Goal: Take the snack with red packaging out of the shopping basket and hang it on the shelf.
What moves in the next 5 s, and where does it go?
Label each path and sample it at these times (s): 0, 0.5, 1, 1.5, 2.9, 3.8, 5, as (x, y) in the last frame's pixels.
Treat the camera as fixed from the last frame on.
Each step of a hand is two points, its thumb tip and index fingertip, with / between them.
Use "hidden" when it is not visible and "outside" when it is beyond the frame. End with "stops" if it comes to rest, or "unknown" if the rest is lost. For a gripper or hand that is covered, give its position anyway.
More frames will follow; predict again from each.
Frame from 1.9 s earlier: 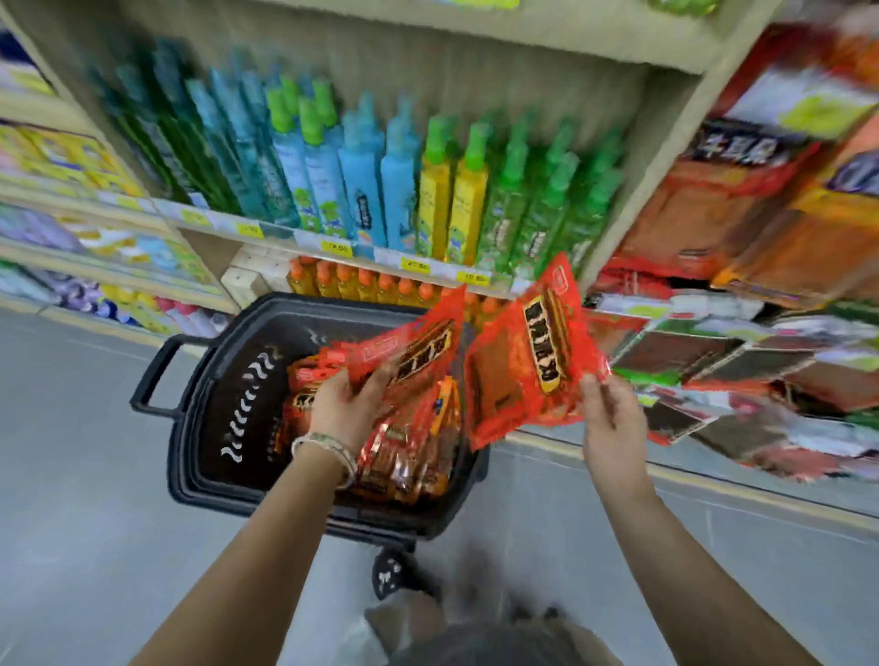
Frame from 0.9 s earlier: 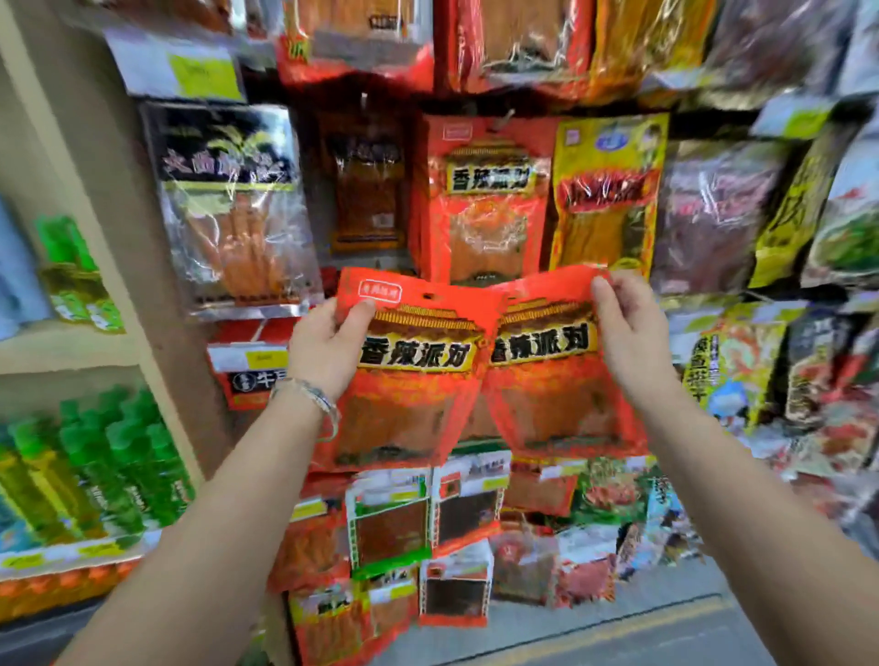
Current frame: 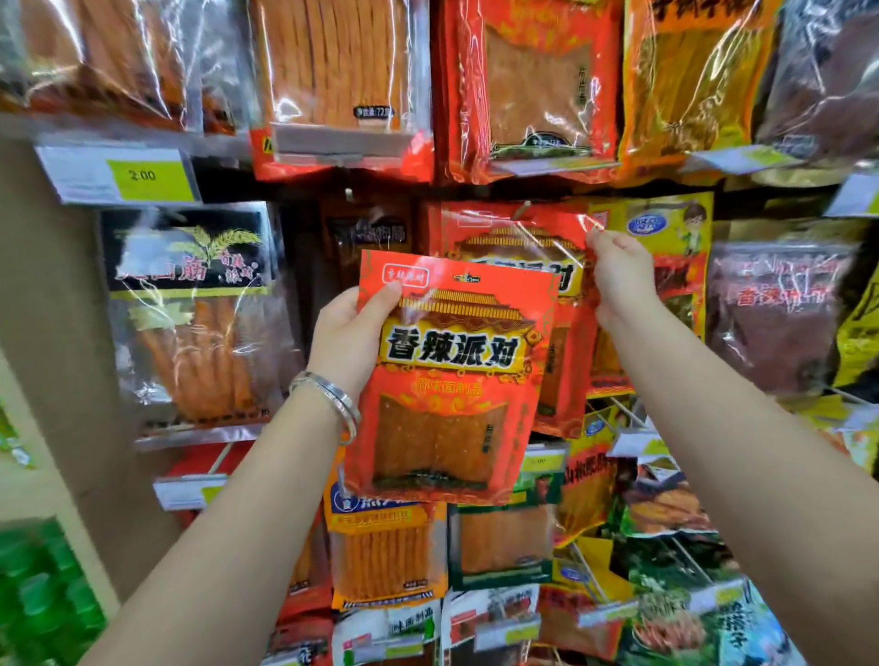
red snack packet: (556, 305) (517, 208) hidden hidden hidden hidden hidden
red snack packet: (446, 378) (504, 339) (538, 300) (517, 305) (497, 329) stops
left hand: (400, 282)/(414, 292) (456, 246)/(470, 257) (512, 235)/(494, 151) (495, 306)/(487, 233) outside unknown
right hand: (584, 233)/(584, 242) (578, 226)/(560, 240) (589, 187)/(583, 195) (567, 252)/(603, 220) (512, 644)/(506, 627) outside outside

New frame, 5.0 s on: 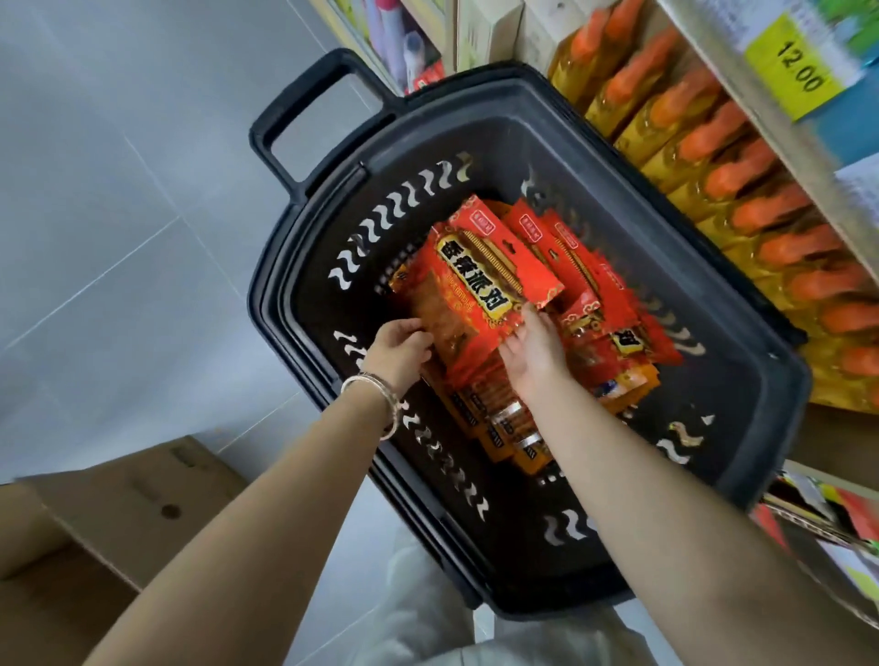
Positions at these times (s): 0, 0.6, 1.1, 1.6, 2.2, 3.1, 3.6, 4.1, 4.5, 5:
red snack packet: (470, 291) (460, 352) (462, 348) (527, 412) hidden hidden hidden hidden hidden hidden
red snack packet: (538, 254) (538, 254) (476, 267) (640, 445) hidden hidden hidden hidden hidden hidden
left hand: (427, 330)/(422, 319) (420, 314)/(414, 325) (423, 311)/(416, 324) (484, 370)/(482, 380) unknown
right hand: (518, 306)/(519, 306) (565, 321)/(556, 320) (534, 293)/(537, 296) (693, 468)/(694, 481) unknown

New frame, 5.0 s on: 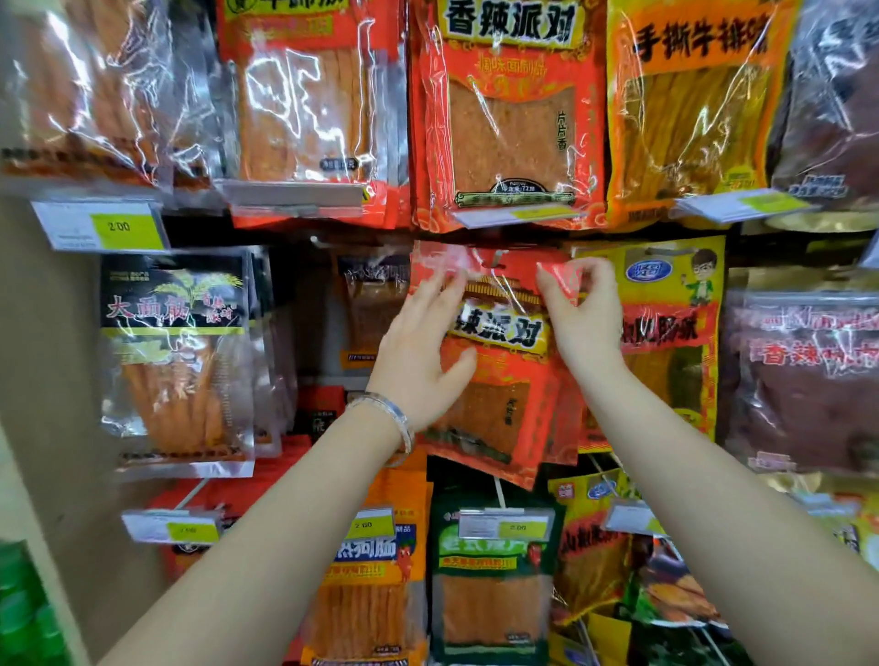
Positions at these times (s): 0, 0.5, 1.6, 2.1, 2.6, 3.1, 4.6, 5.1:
red snack packet: (488, 360) (482, 343) hidden hidden hidden hidden hidden hidden
left hand: (472, 345)/(462, 270) (458, 425)/(469, 372) outside unknown
right hand: (540, 272)/(562, 273) (498, 402)/(516, 336) outside outside outside outside outside outside

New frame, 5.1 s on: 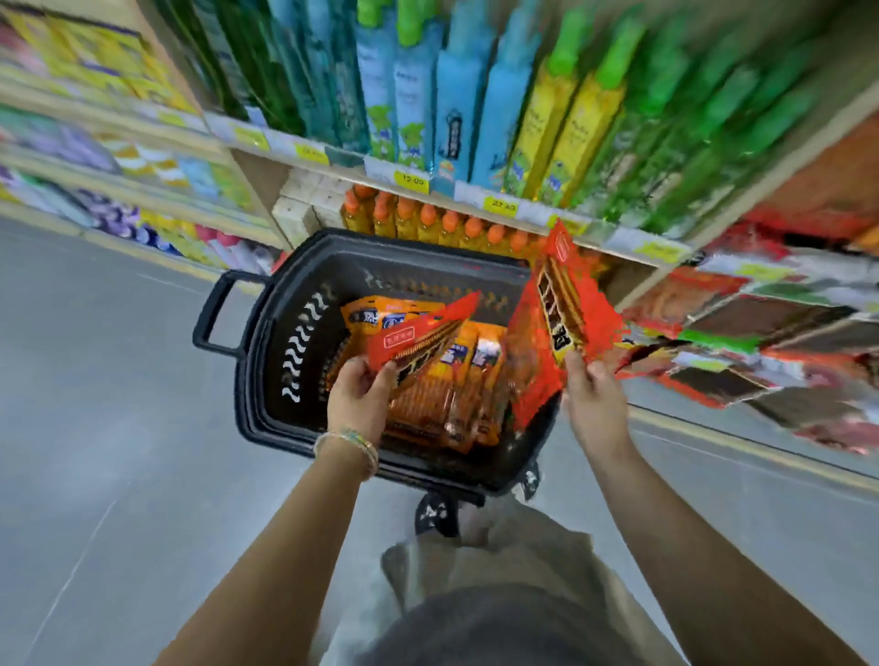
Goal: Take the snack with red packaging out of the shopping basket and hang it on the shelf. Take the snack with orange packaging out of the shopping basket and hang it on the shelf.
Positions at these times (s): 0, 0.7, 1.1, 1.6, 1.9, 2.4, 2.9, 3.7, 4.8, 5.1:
red snack packet: (419, 350) outside outside hidden hidden hidden hidden hidden hidden hidden
red snack packet: (552, 330) outside outside hidden hidden hidden hidden hidden hidden hidden
left hand: (392, 365)/(387, 373) outside unknown
right hand: (566, 355)/(577, 387) outside unknown

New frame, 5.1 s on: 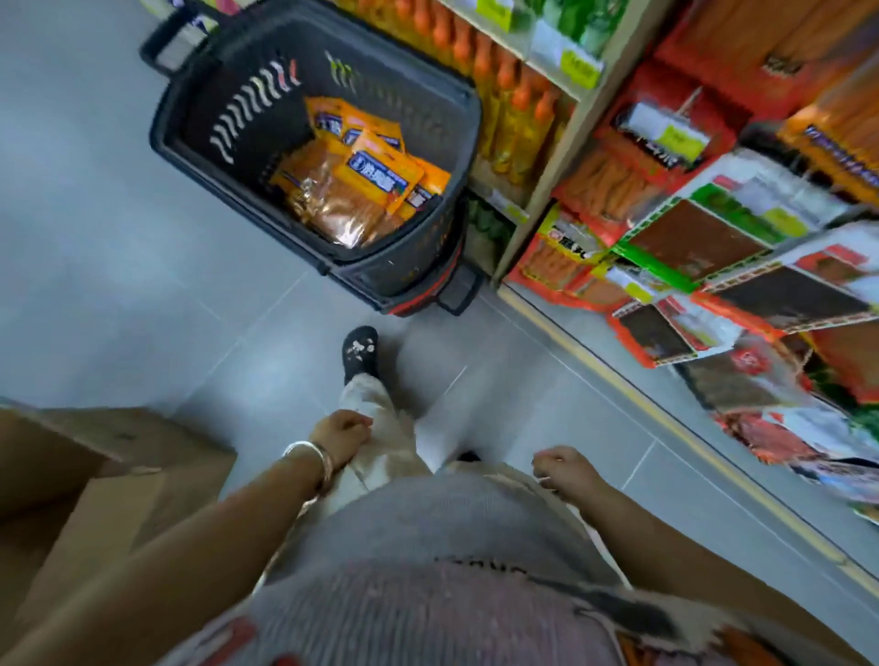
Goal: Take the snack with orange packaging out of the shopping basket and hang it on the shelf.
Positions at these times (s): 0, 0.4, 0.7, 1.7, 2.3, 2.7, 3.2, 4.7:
orange snack packet: (360, 192) (360, 192) (360, 192) (352, 177) (336, 160) (292, 158) (291, 125) hidden
orange snack packet: hidden hidden hidden hidden (368, 106) (364, 165) (366, 149) hidden
left hand: (365, 432)/(372, 426) (275, 261)/(286, 260) (269, 153)/(282, 157) (296, 173)/(298, 176) (304, 148)/(301, 163) (281, 160)/(279, 167) (277, 123)/(278, 132) unknown
right hand: (535, 464)/(536, 472) (398, 232)/(398, 227) (365, 184)/(367, 184) (364, 175)/(379, 194) (354, 153)/(358, 161) (383, 159)/(396, 177) (382, 165)/(390, 163) unknown

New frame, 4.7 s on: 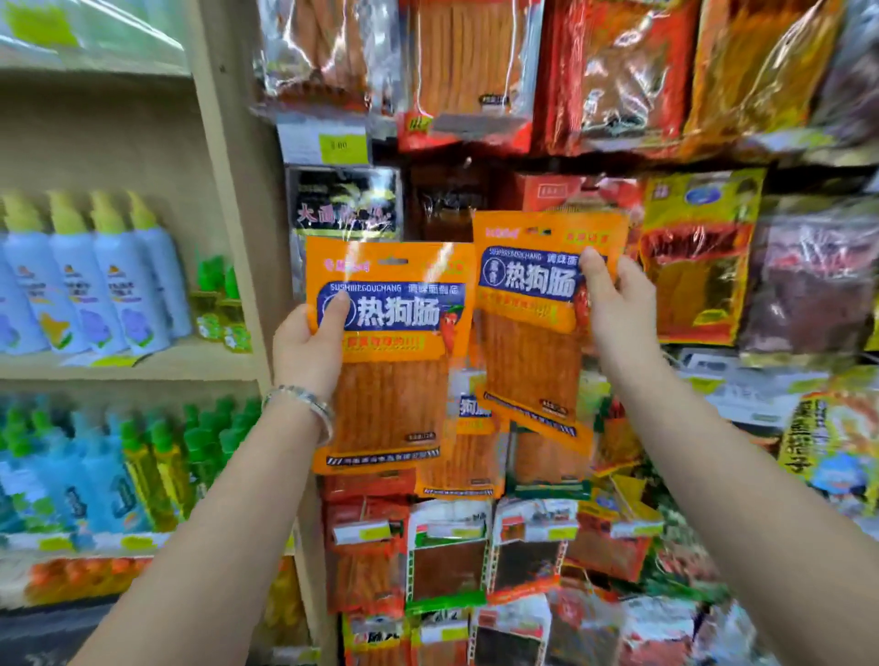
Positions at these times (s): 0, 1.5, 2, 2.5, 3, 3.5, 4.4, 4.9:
orange snack packet: (385, 354) (439, 277) (467, 247) (462, 248) (460, 243) (457, 236) hidden hidden
orange snack packet: (538, 323) (465, 170) hidden hidden hidden hidden hidden hidden
left hand: (346, 288)/(349, 316) (407, 219)/(407, 244) (446, 180)/(426, 112) (448, 245)/(434, 184) (451, 289)/(444, 234) (452, 275)/(445, 232) outside outside
right hand: (588, 250)/(584, 275) (491, 199)/(487, 220) (509, 155)/(507, 170) (505, 207)/(538, 177) (481, 257)/(482, 226) (483, 247)/(472, 220) outside outside

